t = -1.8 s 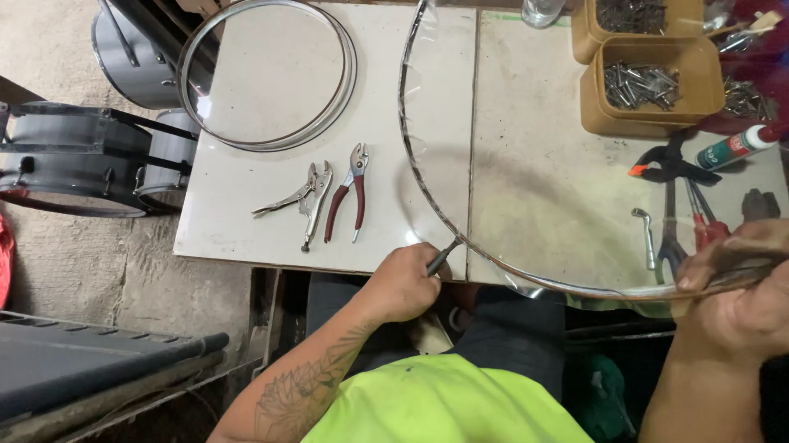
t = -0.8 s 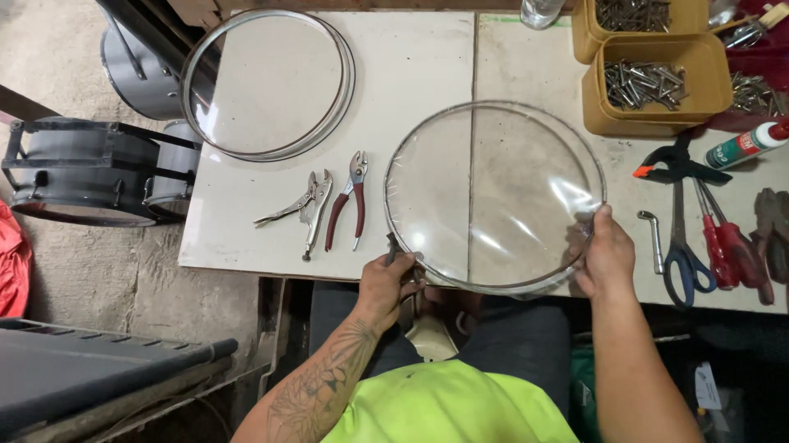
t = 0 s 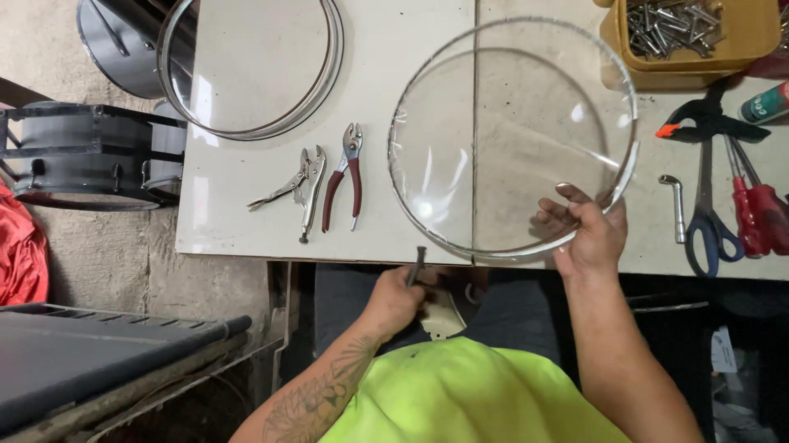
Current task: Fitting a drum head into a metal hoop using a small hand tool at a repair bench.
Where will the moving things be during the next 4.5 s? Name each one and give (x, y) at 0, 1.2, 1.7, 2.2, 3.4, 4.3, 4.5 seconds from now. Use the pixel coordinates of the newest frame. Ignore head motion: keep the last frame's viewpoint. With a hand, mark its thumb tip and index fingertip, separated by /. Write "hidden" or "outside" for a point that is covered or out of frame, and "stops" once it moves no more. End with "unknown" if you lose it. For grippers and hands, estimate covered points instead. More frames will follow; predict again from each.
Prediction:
clear drum head with metal hoop: (513, 138) (576, 60) (576, 54) (584, 54) (590, 57) (596, 65) (596, 68)
small dark metal hand tool: (415, 266) (453, 259) stops
left hand: (428, 290)/(436, 285) (447, 290)/(476, 273) (449, 287)/(471, 270) (446, 286)/(469, 272) (440, 277)/(452, 282) (441, 280)/(453, 279) (443, 280)/(465, 269)
right hand: (568, 204)/(596, 194) (648, 244)/(704, 225) (654, 257)/(726, 217) (648, 265)/(727, 218) (653, 249)/(696, 219) (646, 230)/(684, 218) (648, 239)/(686, 208)

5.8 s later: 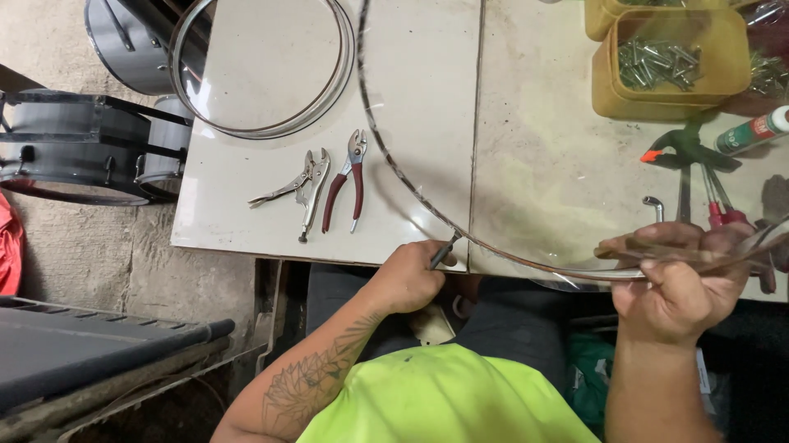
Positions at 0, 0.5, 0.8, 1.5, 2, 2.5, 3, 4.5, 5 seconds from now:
clear drum head with metal hoop: (594, 76) (597, 75) (604, 81) (599, 80) (602, 87) (602, 91) (606, 87) (609, 91) (617, 91)
left hand: (433, 275)/(455, 264) (436, 273)/(457, 261) (437, 273)/(456, 261) (435, 262)/(428, 271) (434, 267)/(431, 274) (435, 269)/(438, 274) (436, 277)/(459, 264) (434, 279)/(462, 255) (439, 266)/(454, 264)
right hand: (653, 265)/(709, 245) (660, 270)/(732, 227) (652, 270)/(703, 251) (646, 272)/(712, 243) (664, 257)/(705, 248) (662, 249)/(698, 237) (659, 260)/(705, 249) (652, 261)/(692, 253) (643, 270)/(689, 257)

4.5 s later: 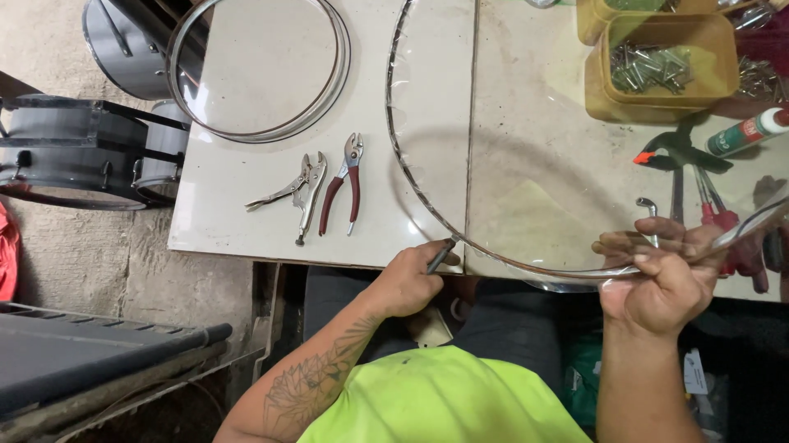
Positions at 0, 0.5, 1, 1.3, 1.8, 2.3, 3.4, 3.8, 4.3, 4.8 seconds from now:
clear drum head with metal hoop: (599, 94) (607, 94) (609, 95) (606, 94) (607, 94) (610, 98) (611, 95) (615, 94) (572, 113) (491, 176)
small dark metal hand tool: (441, 255) (441, 247) (440, 248) (440, 249) (440, 248) (441, 254) (443, 251) (444, 248) (433, 259) (401, 235)
left hand: (430, 280)/(458, 257) (435, 267)/(450, 266) (432, 271)/(456, 252) (432, 270)/(456, 258) (432, 269)/(448, 268) (433, 277)/(455, 264) (440, 269)/(456, 262) (436, 269)/(444, 272) (435, 283)/(446, 277) (419, 254)/(424, 247)
right hand: (644, 260)/(683, 252) (636, 270)/(680, 256) (643, 263)/(679, 254) (641, 265)/(681, 254) (641, 271)/(679, 258) (643, 264)/(679, 260) (639, 274)/(680, 261) (634, 285)/(678, 271) (606, 250)/(635, 237) (550, 233)/(565, 235)

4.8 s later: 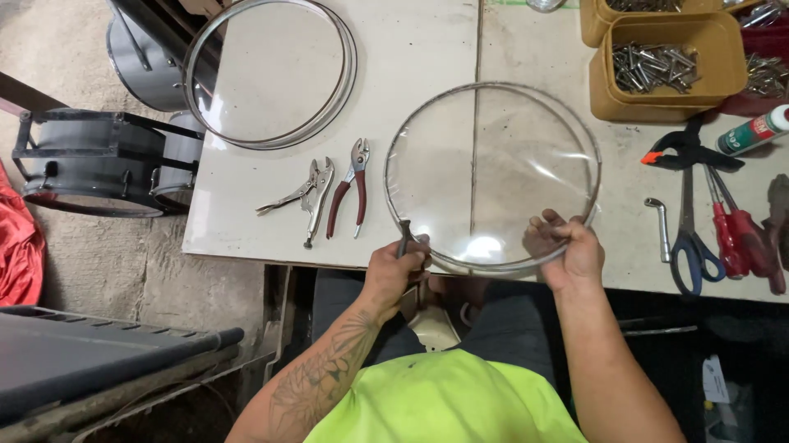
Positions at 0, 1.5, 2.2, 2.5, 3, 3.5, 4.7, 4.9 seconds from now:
clear drum head with metal hoop: (493, 177) (570, 59) (563, 50) (565, 50) (574, 72) (574, 112) (482, 73) (471, 71)
small dark metal hand tool: (404, 237) (433, 213) (438, 214) (437, 221) (426, 253) (421, 279) (385, 241) (382, 234)
left hand: (422, 255)/(428, 249) (426, 240)/(436, 205) (429, 235)/(447, 219) (427, 245)/(446, 231) (418, 286)/(440, 274) (414, 310)/(430, 294) (383, 265)/(399, 260) (379, 257)/(396, 252)
right hand: (554, 234)/(570, 235) (531, 204)/(546, 172) (531, 207)/(547, 178) (526, 220)/(533, 199) (524, 253)/(528, 232) (520, 280)/(527, 263) (449, 227)/(457, 203) (445, 221)/(453, 193)

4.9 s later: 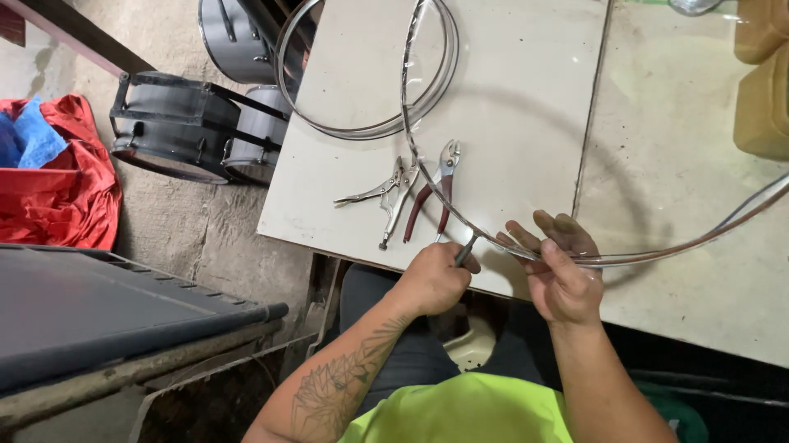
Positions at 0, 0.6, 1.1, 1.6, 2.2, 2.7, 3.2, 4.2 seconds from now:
clear drum head with metal hoop: (614, 86) (640, 49) (715, 58) (732, 55) outside outside outside outside
small dark metal hand tool: (466, 250) (492, 229) (534, 235) (548, 241) (538, 239) (543, 251) (538, 255) (537, 256)
left hand: (461, 274)/(478, 270) (487, 251)/(501, 250) (531, 257)/(544, 254) (542, 265)/(559, 252) (536, 267)/(546, 248) (543, 283)/(552, 256) (530, 284)/(543, 264) (526, 286)/(542, 277)
right hand: (546, 248)/(562, 219) (771, 152)/(736, 172) outside outside outside outside outside outside

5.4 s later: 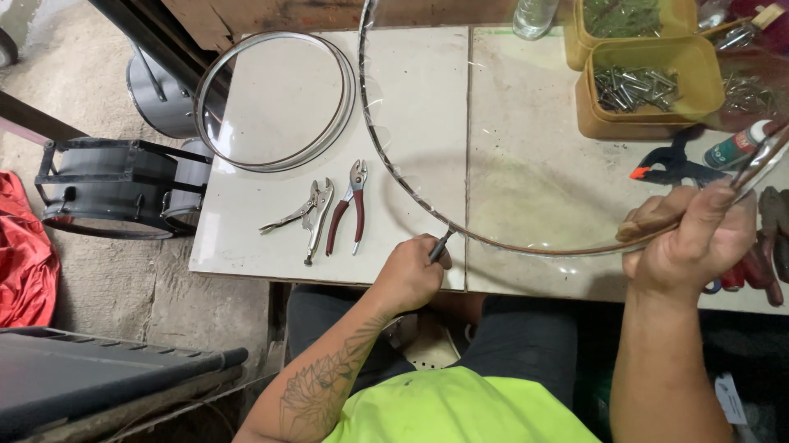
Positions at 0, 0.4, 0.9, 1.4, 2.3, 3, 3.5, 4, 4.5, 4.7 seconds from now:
left hand: (431, 267)/(447, 268) (434, 269)/(451, 269) (434, 269)/(455, 260) (434, 276)/(455, 253) (435, 276)/(453, 260) (434, 271)/(451, 257) (429, 267)/(446, 267) stops
right hand: (725, 187)/(707, 189) (719, 149)/(694, 169) (712, 144)/(686, 162) (715, 159)/(683, 181) (730, 173)/(704, 185) (739, 181)/(705, 192) (730, 185)/(710, 191) (731, 182)/(703, 199) (722, 162)/(694, 183) (713, 154)/(692, 172)

